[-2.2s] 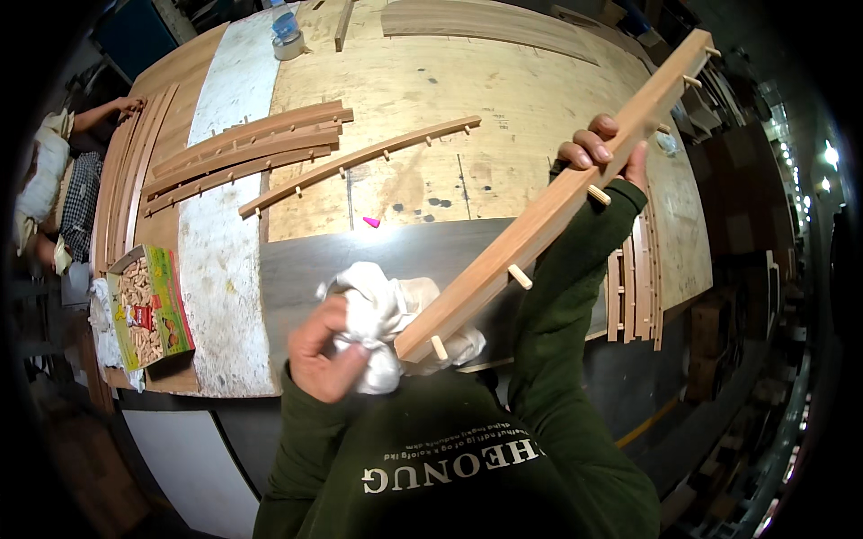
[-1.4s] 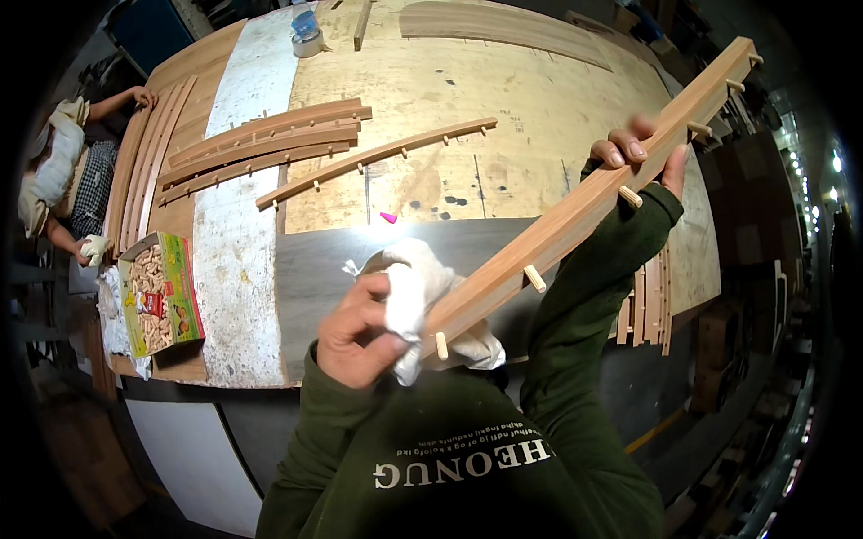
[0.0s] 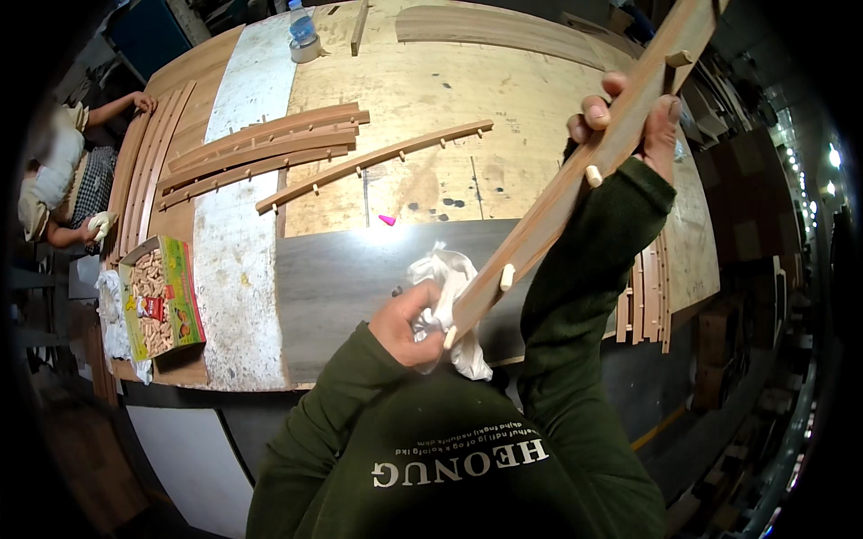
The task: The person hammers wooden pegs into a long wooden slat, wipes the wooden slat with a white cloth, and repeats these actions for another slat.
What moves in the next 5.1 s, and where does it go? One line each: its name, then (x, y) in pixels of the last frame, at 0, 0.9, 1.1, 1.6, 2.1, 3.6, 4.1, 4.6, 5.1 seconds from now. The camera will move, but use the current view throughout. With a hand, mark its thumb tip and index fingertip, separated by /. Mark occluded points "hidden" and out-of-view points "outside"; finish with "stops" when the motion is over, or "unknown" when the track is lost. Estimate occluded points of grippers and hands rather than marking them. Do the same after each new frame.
long wooden slat with pegs: (600, 151) (640, 204) (653, 213) (651, 261) (649, 328) (643, 224) (502, 116) (535, 124) (465, 127)
white cloth: (448, 303) (373, 311) (384, 284) (413, 281) (441, 312) (418, 310) (411, 358) (420, 352) (422, 344)
left hand: (442, 336)/(443, 314) (369, 329)/(332, 260) (441, 310)/(431, 262) (385, 290)/(391, 270) (394, 289)/(400, 252) (445, 384)/(432, 362) (428, 345)/(408, 331) (422, 340)/(414, 322) (435, 332)/(421, 312)
right hand: (687, 113)/(635, 78) (706, 180)/(693, 164) (715, 196)/(695, 172) (580, 261)/(573, 236) (638, 308)/(611, 297) (628, 287)/(587, 265) (464, 163)/(455, 173) (509, 149)/(498, 159) (427, 177)/(429, 178)

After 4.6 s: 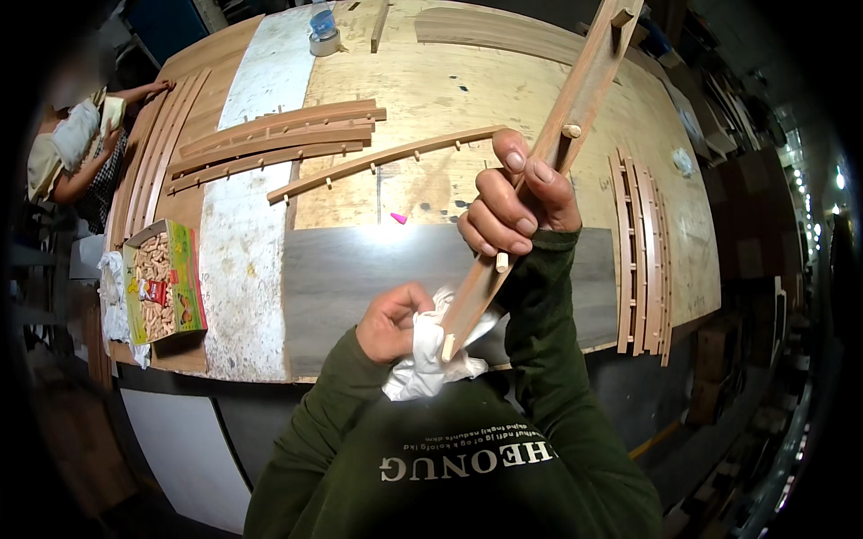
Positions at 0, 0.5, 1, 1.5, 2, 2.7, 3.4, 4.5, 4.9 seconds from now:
long wooden slat with pegs: (561, 132) (492, 130) (558, 129) (617, 167) (664, 281) (647, 368) (658, 260) (426, 282) (432, 286)
white cloth: (429, 350) (431, 342) (438, 338) (412, 300) (434, 304) (457, 276) (291, 263) (235, 274) (235, 274)
claw hammer: (329, 369) (329, 369) (329, 369) (329, 369) (329, 369) (329, 369) (329, 369) (368, 306) (478, 292)
left hand: (432, 338)/(425, 321) (446, 331)/(433, 311) (436, 336)/(424, 327) (396, 294)/(387, 291) (423, 282)/(407, 250) (415, 284)/(400, 248) (232, 247)/(237, 229) (353, 319)/(349, 323) (444, 304)/(448, 290)
right hand: (535, 155)/(523, 164) (452, 177)/(453, 178) (543, 159)/(525, 160) (581, 168)/(570, 172) (621, 258)/(615, 245) (593, 358)/(605, 323) (608, 246)/(606, 227) (453, 281)/(447, 263) (519, 291)/(525, 272)

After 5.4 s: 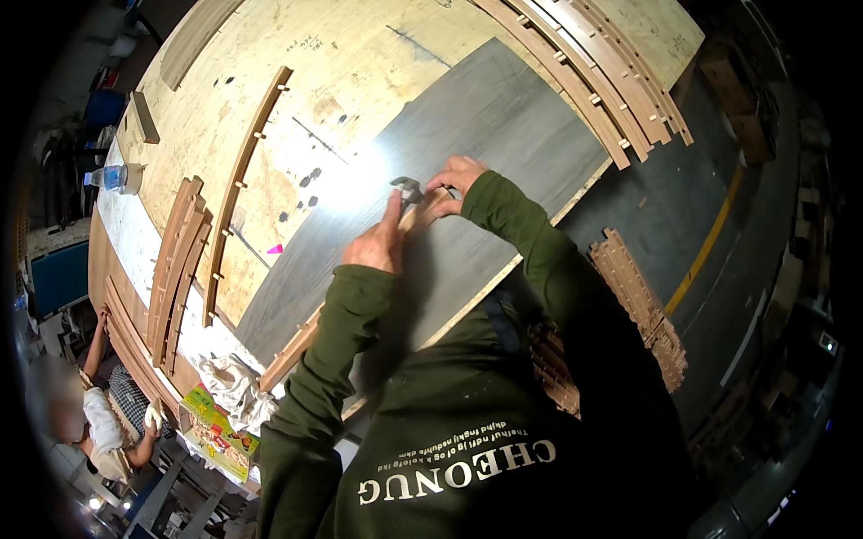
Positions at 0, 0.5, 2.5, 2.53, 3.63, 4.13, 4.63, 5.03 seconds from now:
long wooden slat with pegs: (378, 252) (368, 262) (346, 287) (343, 289) (341, 289) (330, 314) (362, 293) (350, 321)
claw hammer: (399, 216) (377, 217) (384, 334) stops
small wooden peg: (431, 185) (434, 196) (437, 210) (435, 209) hidden hidden (375, 248) (388, 288)
left hand: (393, 238)/(392, 196) (383, 238)/(369, 197) (402, 298)/(398, 278) (405, 284)/(402, 264) (419, 223)/(416, 213) (422, 240)/(419, 234) (363, 252)/(365, 241) (374, 299)/(368, 290)
right hand: (439, 213)/(434, 192) (441, 216)/(435, 191) (442, 227)/(436, 206) (441, 227)/(435, 206) (434, 228)/(430, 206) (438, 243)/(431, 219) (436, 262)/(426, 233) (439, 274)/(427, 247)

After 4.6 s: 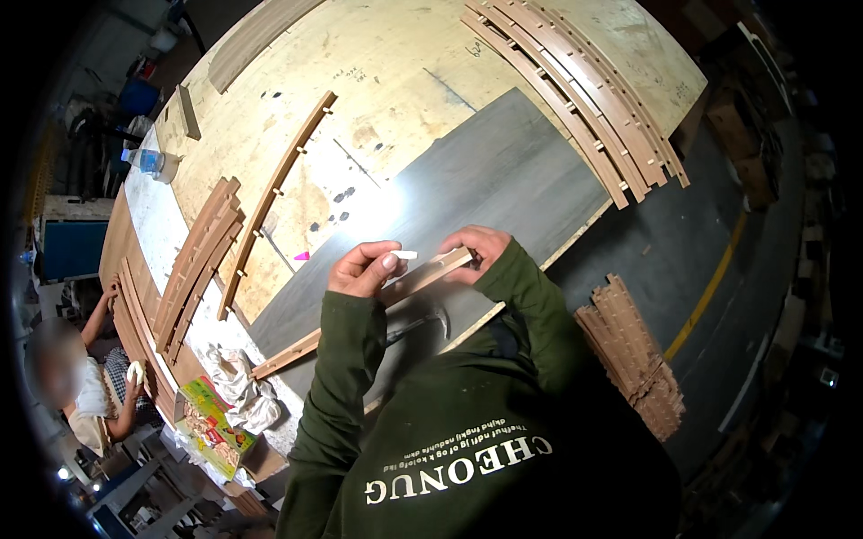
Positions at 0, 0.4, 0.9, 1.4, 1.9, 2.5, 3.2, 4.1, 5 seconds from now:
long wooden slat with pegs: (384, 296) (372, 318) (342, 330) (344, 332) (347, 334) (341, 333) (359, 312) (352, 313) (345, 320)
small wooden peg: (403, 255) (412, 288) (422, 298) (432, 290) (434, 289) (439, 277) (443, 264) (442, 254) (441, 263)
left hand: (393, 256)/(395, 248) (398, 297)/(394, 288) (413, 306)/(405, 306) (422, 297)/(415, 298) (429, 297)/(421, 296) (428, 292)/(425, 283) (341, 283)/(336, 267) (359, 299)/(362, 295) (362, 308)/(359, 305)
right hand: (452, 276)/(446, 250) (456, 284)/(448, 258) (457, 285)/(453, 260) (457, 294)/(453, 265) (453, 296)/(450, 268) (452, 299)/(447, 268) (452, 280)/(451, 237) (450, 268)/(449, 233) (448, 272)/(446, 237)

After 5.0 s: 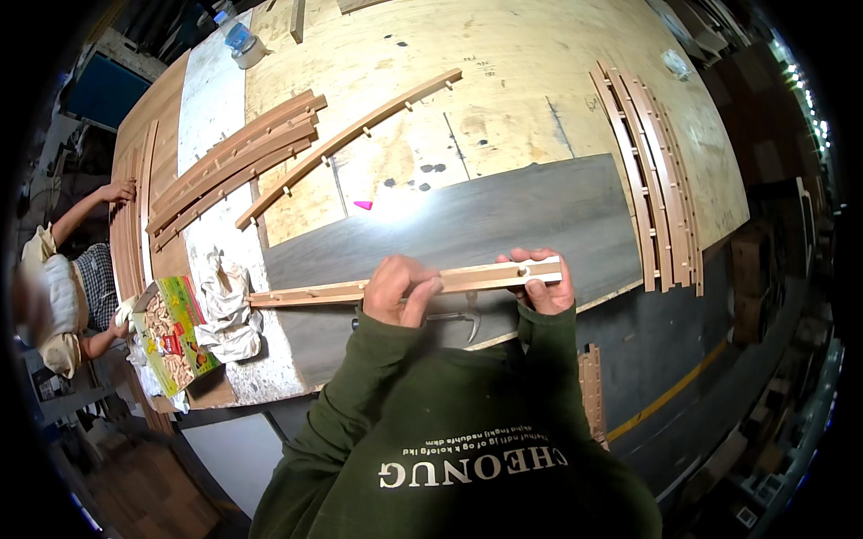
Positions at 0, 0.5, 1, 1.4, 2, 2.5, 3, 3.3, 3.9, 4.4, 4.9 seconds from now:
long wooden slat with pegs: (405, 284) (394, 271) (379, 277) (380, 277) (381, 278) (379, 281) (392, 276) (393, 279) (408, 273) stops
claw hammer: (429, 318) (422, 320) (411, 277) (416, 263) (428, 279) (422, 273) (377, 281) (388, 287) (429, 280) (491, 244) (451, 243)
small wooden peg: (523, 271) (500, 240) hidden hidden hidden hidden hidden hidden (512, 244) stops
left hand: (432, 280)/(430, 276) (428, 323)/(430, 310) (406, 285)/(408, 272) (411, 279)/(415, 247) (421, 291)/(421, 256) (412, 293)/(416, 257) (375, 305)/(374, 268) (382, 309)/(382, 275) (422, 295)/(426, 264) (481, 256)/(490, 225) (440, 261)/(442, 230)
right hand: (530, 280)/(533, 250) (504, 265)/(511, 233) (469, 268)/(463, 251) (471, 269)/(466, 254) (471, 273)/(468, 258) (472, 276)/(470, 261) (488, 267)/(486, 252) (485, 272)/(486, 255) (519, 264)/(527, 240) (513, 264)/(519, 247) (516, 268)/(524, 243)

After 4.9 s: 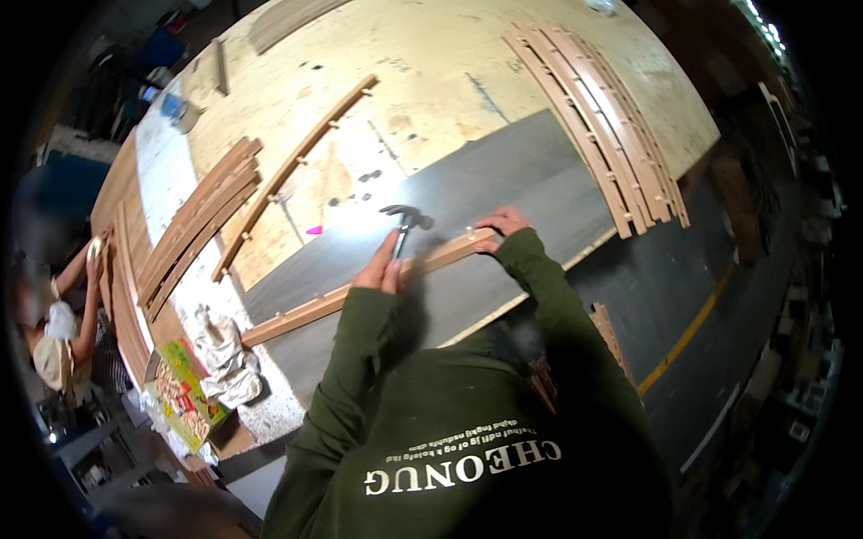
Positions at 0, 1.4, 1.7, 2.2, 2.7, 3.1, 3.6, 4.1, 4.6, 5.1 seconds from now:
long wooden slat with pegs: (371, 282) (384, 277) (384, 279) (385, 281) (383, 287) (383, 290) (380, 288) (383, 283) (355, 205) (298, 160)
white cloth: (227, 361) (227, 361) (227, 361) (227, 361) (227, 361) (227, 361) (227, 361) (227, 361) (227, 361) (220, 328)
claw hammer: (399, 245) (324, 308) (345, 307) (344, 309) (319, 337) (323, 340) (287, 357) (295, 343) (331, 331) hidden
small wooden peg: (471, 233) (511, 219) (509, 221) (507, 221) (507, 224) (505, 223) (506, 226) (511, 227) hidden hidden
left hand: (393, 265)/(388, 235) (327, 334)/(303, 301) (339, 333)/(320, 301) (347, 338)/(326, 303) (314, 359)/(293, 330) (313, 363)/(292, 337) (285, 376)/(262, 361) (287, 364)/(262, 346) (255, 378)/(244, 391) (230, 335)/(206, 330)
right hand: (478, 251)/(480, 224) (424, 272)/(421, 254) (422, 273)/(419, 255) (424, 274)/(421, 256) (427, 276)/(422, 258) (428, 276)/(424, 260) (431, 274)/(425, 256) (429, 270)/(425, 252) (454, 254)/(451, 229) (381, 286)/(361, 231)

